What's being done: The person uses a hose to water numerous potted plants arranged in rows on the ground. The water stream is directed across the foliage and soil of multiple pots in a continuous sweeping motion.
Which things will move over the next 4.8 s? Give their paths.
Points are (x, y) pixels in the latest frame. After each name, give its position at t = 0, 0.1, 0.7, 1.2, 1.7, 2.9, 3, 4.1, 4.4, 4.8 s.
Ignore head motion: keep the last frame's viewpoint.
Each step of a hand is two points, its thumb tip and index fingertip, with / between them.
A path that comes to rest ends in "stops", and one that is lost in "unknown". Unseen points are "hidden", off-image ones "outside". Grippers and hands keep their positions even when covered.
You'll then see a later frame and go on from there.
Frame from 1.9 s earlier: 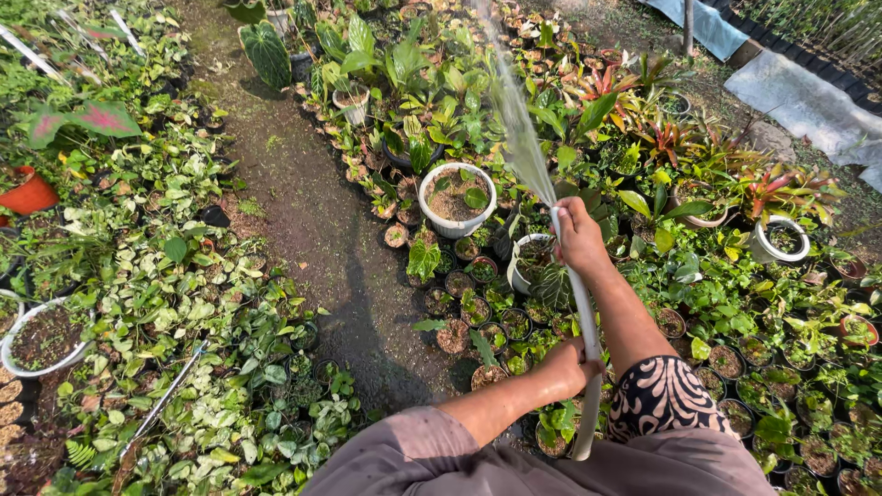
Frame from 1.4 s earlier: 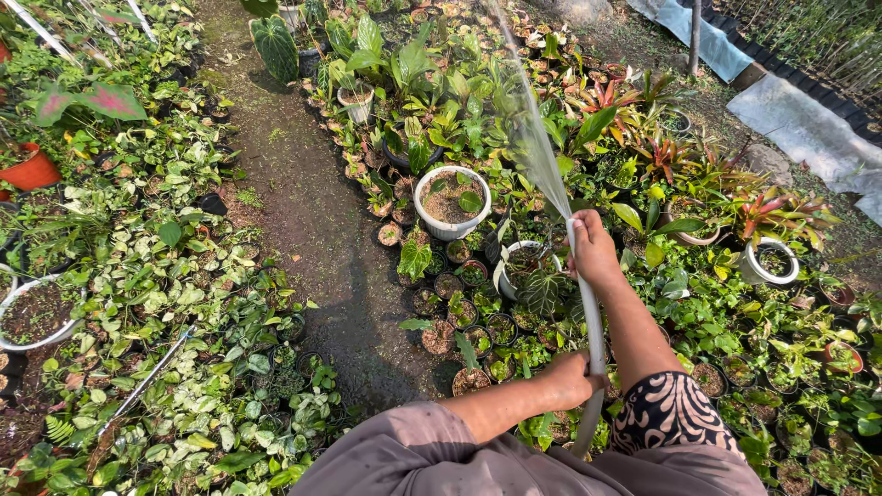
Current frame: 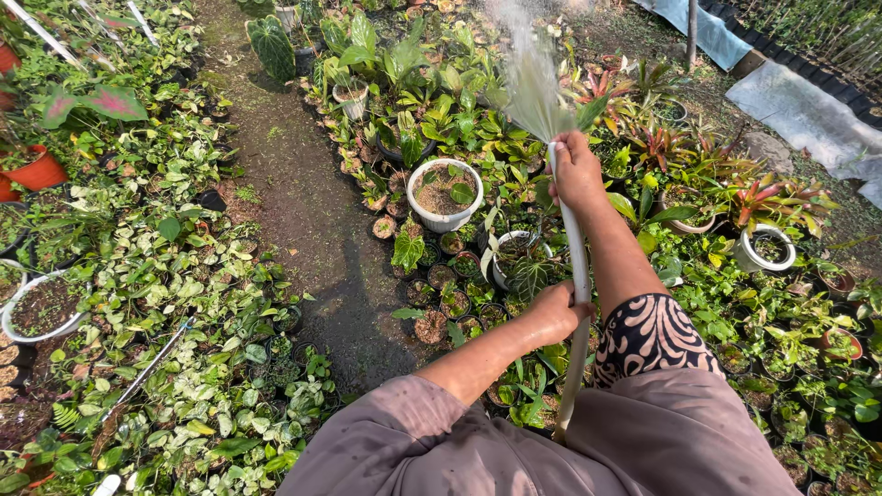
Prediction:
light grey garden hose: (580, 276) (581, 275) (584, 253) (590, 242) (585, 258) (582, 280) (582, 278) (537, 258) (528, 258) (515, 259)
left hand: (594, 310)/(585, 303) (592, 307)/(583, 303) (597, 281)/(587, 278) (604, 275)/(595, 270) (597, 296)/(589, 287) (593, 312)/(589, 307) (592, 306)/(588, 304) (553, 286)/(546, 284) (542, 284)/(536, 280) (532, 284)/(521, 279)
right hand: (559, 145)/(553, 143) (557, 142)/(552, 141) (560, 121)/(554, 121) (564, 116)/(559, 117) (565, 135)/(559, 136) (562, 144)/(556, 143) (559, 140)/(555, 137) (501, 128)/(494, 128) (488, 128)/(482, 127) (472, 128)/(465, 128)

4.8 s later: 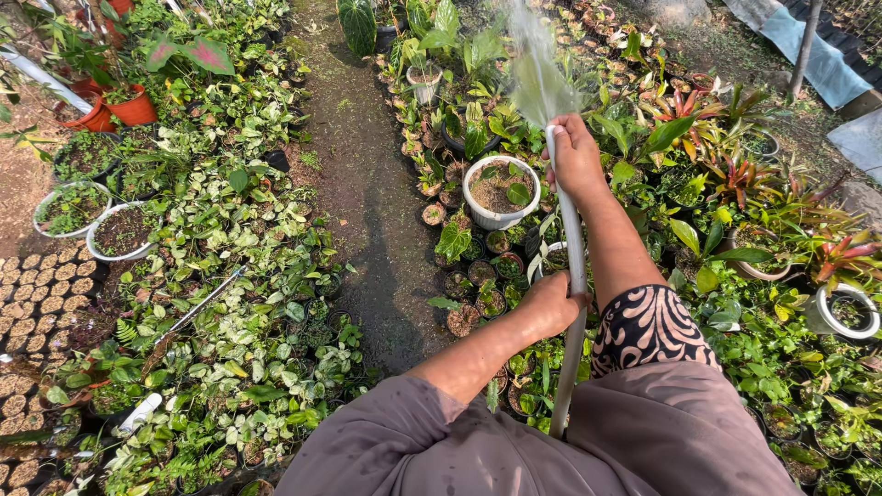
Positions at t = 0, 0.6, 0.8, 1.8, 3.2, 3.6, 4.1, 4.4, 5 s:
light grey garden hose: (576, 269) (577, 292) (584, 303) (577, 326) (509, 377) (497, 379) (492, 359) (499, 351) (508, 355)
left hand: (589, 297)/(577, 291) (591, 322)/(582, 319) (599, 336)/(591, 331) (594, 361)/(579, 355) (521, 408)/(510, 398) (509, 411)/(502, 397) (508, 387)/(498, 378) (514, 381)/(504, 374) (524, 387)/(512, 375)
right hand: (557, 128)/(550, 127) (553, 164)/(545, 163) (557, 180)/(549, 179) (541, 199)/(534, 199) (454, 230)/(448, 231) (439, 230)/(433, 229) (431, 217)/(425, 218) (440, 213)/(433, 215) (451, 218)/(444, 219)

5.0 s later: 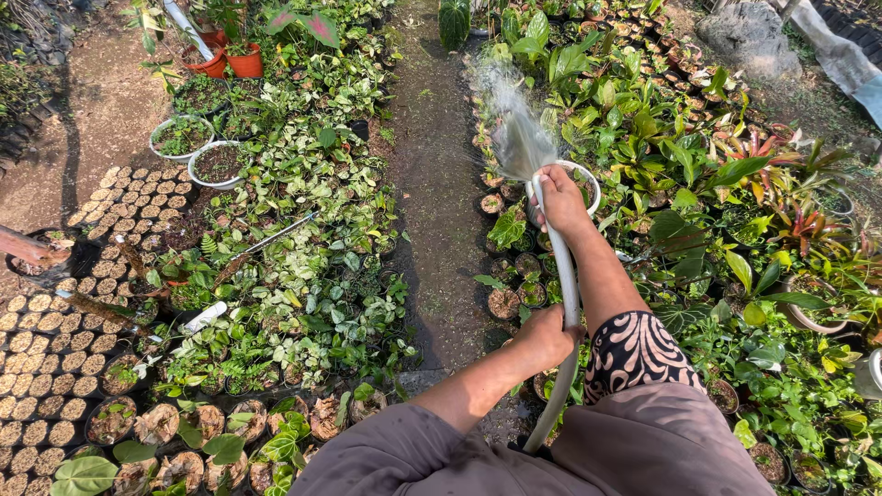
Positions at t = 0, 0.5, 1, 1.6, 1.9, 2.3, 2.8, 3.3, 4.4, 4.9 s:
light grey garden hose: (571, 303) (578, 313) (586, 328) (576, 346) (562, 356) (555, 379) (561, 372) (577, 376) (596, 427) (603, 450)
left hand: (582, 330)/(571, 322) (592, 340)/(578, 335) (599, 356)/(583, 350) (585, 372)/(578, 369) (571, 383)/(569, 375) (562, 410)/(561, 401) (567, 405)/(557, 398) (587, 414)/(577, 406) (609, 470)/(595, 459) (617, 494)/(598, 488)
right hand: (542, 177)/(535, 178) (550, 190)/(543, 192) (558, 209)/(550, 210) (550, 224)/(544, 225) (538, 232)/(531, 234) (532, 249)/(525, 251) (541, 237)/(534, 238) (560, 236)/(553, 236) (577, 282)/(569, 284) (587, 305)/(577, 304)

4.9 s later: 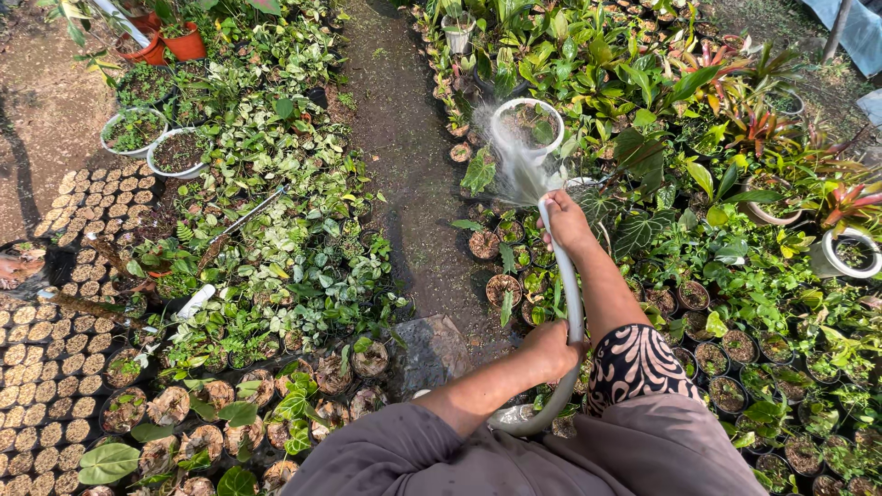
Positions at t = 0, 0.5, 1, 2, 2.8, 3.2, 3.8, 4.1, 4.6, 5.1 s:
light grey garden hose: (575, 317) (568, 321) (560, 308) (564, 333) (588, 346) (584, 359) (601, 347) (600, 336) (591, 342) (569, 334)
left hand: (587, 343)/(573, 345) (577, 348)/(564, 348) (573, 333)/(558, 330) (576, 363)/(567, 359) (598, 378)/(585, 372) (597, 393)/(583, 388) (602, 378)/(589, 370) (599, 366)/(586, 361) (589, 370)/(576, 359) (569, 367)/(556, 348)
right hand: (549, 201)/(540, 203) (537, 203)/(530, 203) (523, 188)/(515, 189) (527, 221)/(520, 225) (563, 227)/(554, 227) (551, 251)/(544, 251) (601, 239)/(596, 239) (612, 229)/(605, 230) (606, 249)/(601, 250) (587, 244)/(581, 243)

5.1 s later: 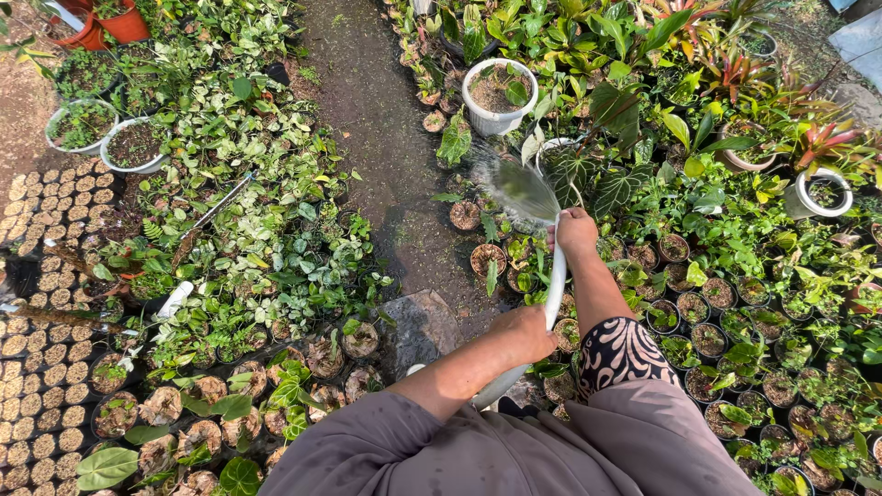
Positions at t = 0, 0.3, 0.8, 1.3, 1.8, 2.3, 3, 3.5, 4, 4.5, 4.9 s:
light grey garden hose: (553, 304) (539, 291) (523, 280) (511, 268) (526, 262) (578, 256) (598, 262) (600, 277) (600, 285) (604, 294) (608, 297)
left hand: (554, 339)/(540, 321) (536, 328)/(524, 312) (511, 315)/(507, 299) (499, 305)/(495, 291) (510, 289)/(510, 276) (560, 289)/(558, 277) (584, 292)/(579, 283) (587, 305)/(580, 297) (589, 312)/(581, 304) (594, 324)/(587, 316) (601, 330)/(591, 321)
right hand: (565, 212)/(559, 211) (551, 202)/(545, 200) (546, 189)/(540, 193) (529, 187)/(524, 189) (562, 168)/(557, 169) (614, 158)/(610, 158) (625, 157)/(621, 157) (625, 176)/(621, 177) (619, 182)/(614, 184) (618, 190)/(612, 192) (616, 189)/(610, 190)

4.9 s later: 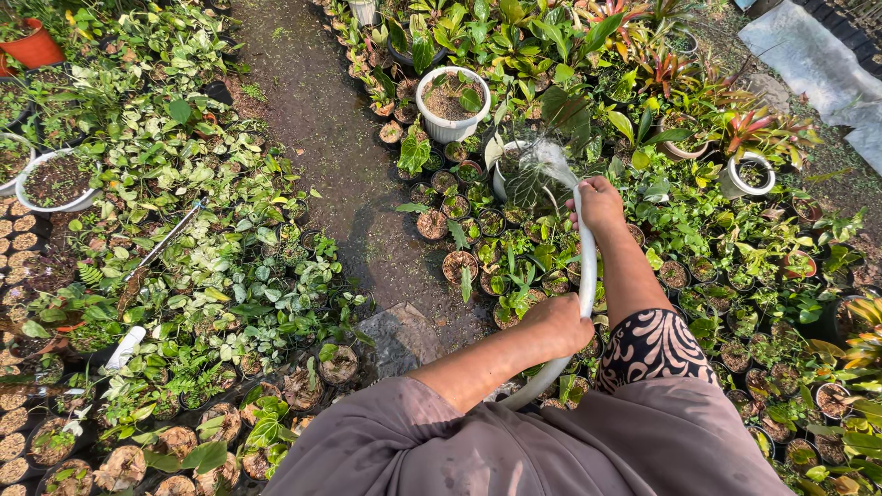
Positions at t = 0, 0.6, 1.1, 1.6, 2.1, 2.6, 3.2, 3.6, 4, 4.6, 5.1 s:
light grey garden hose: (587, 289) (553, 270) (519, 253) (509, 237) (511, 245) (506, 255) (506, 242) (519, 220) (548, 195) (570, 173) (567, 165)
left hand: (586, 323)/(575, 315) (557, 305)/(544, 294) (518, 293)/(509, 283) (507, 272)/(498, 260) (512, 280)/(504, 270) (506, 286)/(498, 278) (508, 269)/(501, 261) (521, 249)/(515, 242) (552, 225)/(543, 217) (576, 204)/(566, 196) (570, 193)/(561, 187)
right hand: (583, 184)/(577, 185) (541, 142)/(536, 148) (508, 138)/(507, 139) (502, 122)/(502, 123) (494, 136)/(493, 137) (487, 149)/(486, 151) (487, 129)/(484, 130) (500, 94)/(497, 93) (535, 63)/(531, 67) (556, 39)/(551, 43) (549, 26)/(544, 31)

